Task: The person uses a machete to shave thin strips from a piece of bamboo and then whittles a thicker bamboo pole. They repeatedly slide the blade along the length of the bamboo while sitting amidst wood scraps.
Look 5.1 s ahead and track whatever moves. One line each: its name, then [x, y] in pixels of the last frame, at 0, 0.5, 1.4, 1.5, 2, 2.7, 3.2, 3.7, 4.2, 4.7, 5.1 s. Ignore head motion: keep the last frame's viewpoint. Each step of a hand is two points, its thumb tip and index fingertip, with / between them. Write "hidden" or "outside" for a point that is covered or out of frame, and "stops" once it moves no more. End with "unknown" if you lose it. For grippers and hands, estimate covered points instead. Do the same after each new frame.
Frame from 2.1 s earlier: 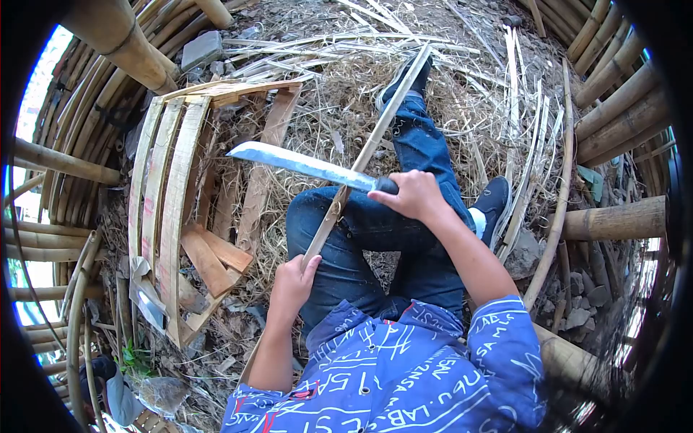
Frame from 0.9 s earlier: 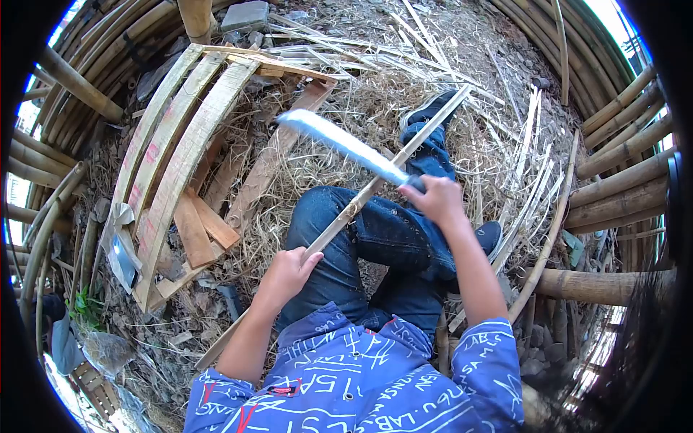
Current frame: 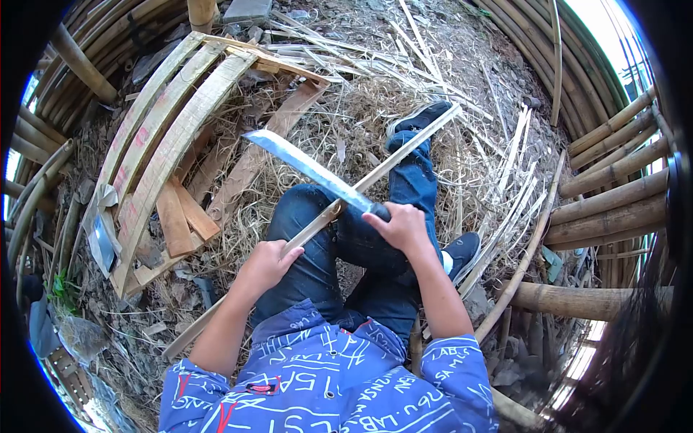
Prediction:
machete with dark handle: [323, 176] [425, 144] [409, 154] [413, 155] [424, 153] [412, 155] [448, 152] [320, 190] [313, 193] [311, 187] [394, 157]
long flat bamboo strip: [325, 218] [306, 234] [287, 253] [287, 253] [299, 245] [278, 256] [324, 231] [363, 193] [366, 186] [366, 179] [356, 189]
left hand: [301, 246]/[284, 253] [304, 248]/[283, 250] [273, 274]/[256, 268] [273, 272]/[257, 267] [288, 266]/[273, 261] [209, 316]/[186, 295] [267, 295]/[244, 299] [305, 255]/[282, 255] [304, 248]/[282, 250] stops
right hand: [363, 213]/[386, 215] [420, 194]/[421, 211] [415, 198]/[419, 211] [416, 198]/[419, 211] [422, 197]/[423, 208] [419, 196]/[419, 213] [444, 208]/[434, 226] [360, 247]/[376, 245] [353, 236]/[375, 237] [351, 230]/[378, 229] [408, 202]/[420, 214]

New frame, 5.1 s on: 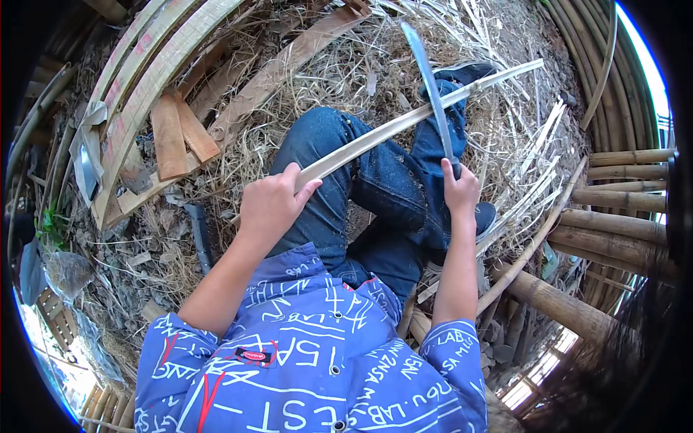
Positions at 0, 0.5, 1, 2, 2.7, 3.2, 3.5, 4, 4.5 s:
machete with dark handle: [436, 103] [343, 113] [355, 105] [417, 93] [343, 99] [315, 103] [291, 112] [322, 100] [402, 72]
long flat bamboo strip: [395, 126] [406, 120] [404, 119] [403, 118] [408, 89] [421, 73] [417, 75] [409, 88] [406, 89]
left hand: [318, 180]/[290, 182] [323, 182]/[296, 180] [321, 181]/[294, 182] [307, 192]/[298, 181] [319, 173]/[309, 176] [322, 170]/[312, 172] [321, 170]/[313, 168] [321, 172]/[308, 175] [316, 174]/[304, 179]
right hand: [443, 155]/[449, 172] [376, 173]/[400, 183] [390, 163]/[413, 172] [422, 148]/[426, 164] [381, 164]/[399, 173] [363, 161]/[389, 167] [344, 162]/[376, 168] [375, 149]/[404, 155] [430, 127]/[442, 145]

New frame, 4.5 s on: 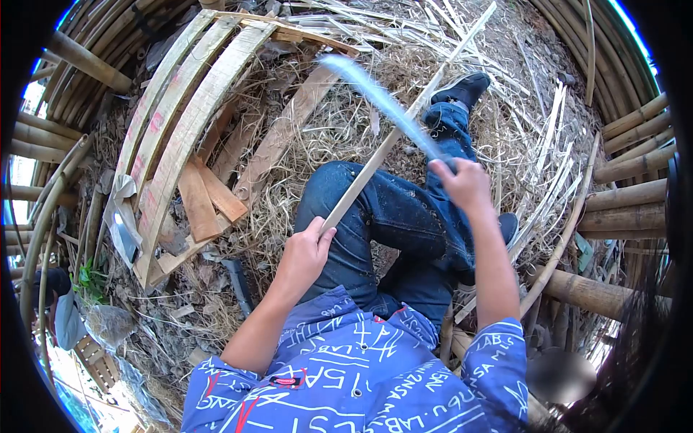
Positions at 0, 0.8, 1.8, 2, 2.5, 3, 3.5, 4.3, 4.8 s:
machete with dark handle: [394, 111] [342, 144] [387, 113] [403, 101] [398, 101] [348, 170] [369, 149] [405, 123] [471, 98]
long flat bamboo strip: [398, 130] [407, 131] [399, 142] [404, 139] [403, 139] [410, 142] [411, 144] [416, 146] [427, 149]
right hand: [429, 159]/[447, 172] [391, 188]/[419, 188] [424, 156]/[444, 164] [442, 142]/[463, 155] [434, 147]/[454, 157] [403, 198]/[434, 188] [416, 187]/[447, 184] [447, 163]/[471, 165] [490, 143]/[509, 158]

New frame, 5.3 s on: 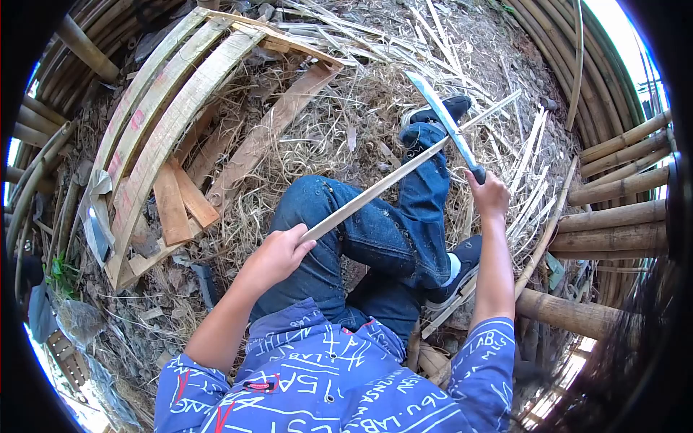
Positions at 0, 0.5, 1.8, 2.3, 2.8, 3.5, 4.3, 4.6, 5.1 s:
machete with dark handle: [449, 124] [384, 159] [465, 149] [465, 154] [420, 154] [343, 161] [296, 193] [295, 186] [287, 199]
long flat bamboo strip: [398, 174] [394, 178] [418, 176] [415, 178] [411, 172] [409, 154] [384, 129] [374, 122] [387, 146]
right hand: [466, 169]/[483, 183] [421, 204]/[447, 205] [479, 196]/[490, 208] [472, 201]/[488, 214] [430, 204]/[433, 221] [363, 224]/[386, 225] [353, 238]/[370, 233] [337, 241]/[365, 238] [332, 244]/[364, 242]

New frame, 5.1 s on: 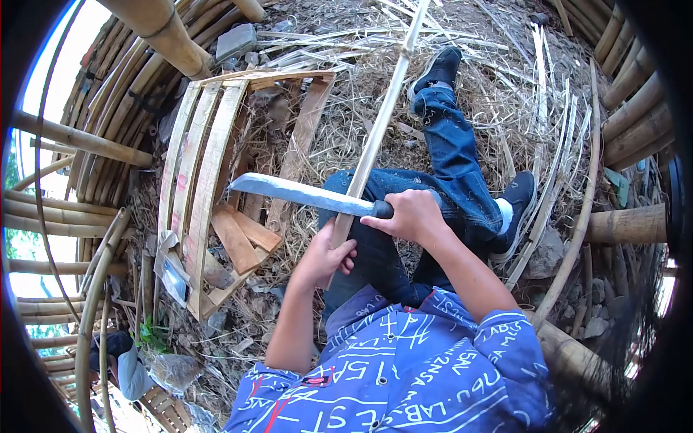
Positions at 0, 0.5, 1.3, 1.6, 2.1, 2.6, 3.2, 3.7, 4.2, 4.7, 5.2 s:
machete with dark handle: [314, 196] [316, 191] [336, 151] [315, 198] [312, 206] [374, 124] [311, 210] [383, 109] [315, 206] [321, 203] [322, 202]
long flat bamboo strip: [382, 120] [385, 131] [375, 134] [373, 144] [370, 146] [366, 149] [382, 141] [379, 145] [378, 142] [372, 145] [373, 145]
left hand: [354, 235]/[347, 220] [351, 242]/[352, 246] [347, 227]/[349, 237] [345, 225]/[347, 237] [345, 225]/[348, 238] [342, 229]/[344, 241] [347, 223]/[346, 237] stops
right hand: [364, 221]/[397, 212] [366, 219]/[398, 212] [385, 178]/[416, 177] [365, 220]/[397, 213] [367, 215]/[402, 201] [417, 157]/[443, 162] [364, 224]/[395, 211] [418, 140]/[446, 149] [368, 218]/[401, 207] [375, 209]/[407, 193] [380, 207]/[411, 189]

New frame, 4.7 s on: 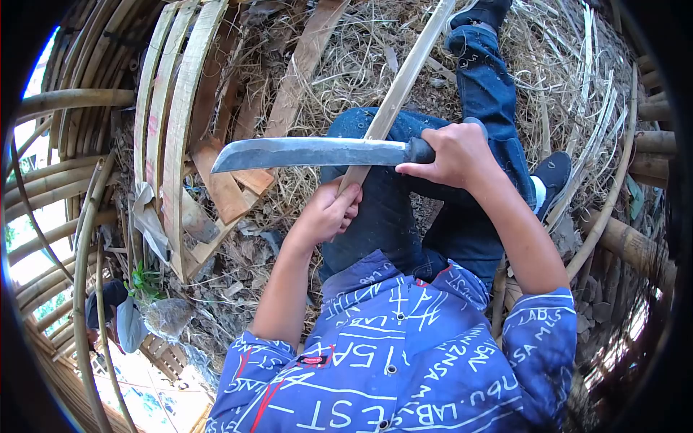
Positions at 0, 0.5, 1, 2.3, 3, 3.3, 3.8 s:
machete with dark handle: [327, 152] [327, 149] [357, 120] [405, 32] [380, 50] [332, 116] [436, 4]
right hand: [399, 168]/[440, 151] [406, 165]/[446, 147] [437, 146]/[470, 135] [461, 89]/[485, 105] [448, 92]/[479, 97] [403, 149]/[440, 137] [472, 54]/[499, 73]

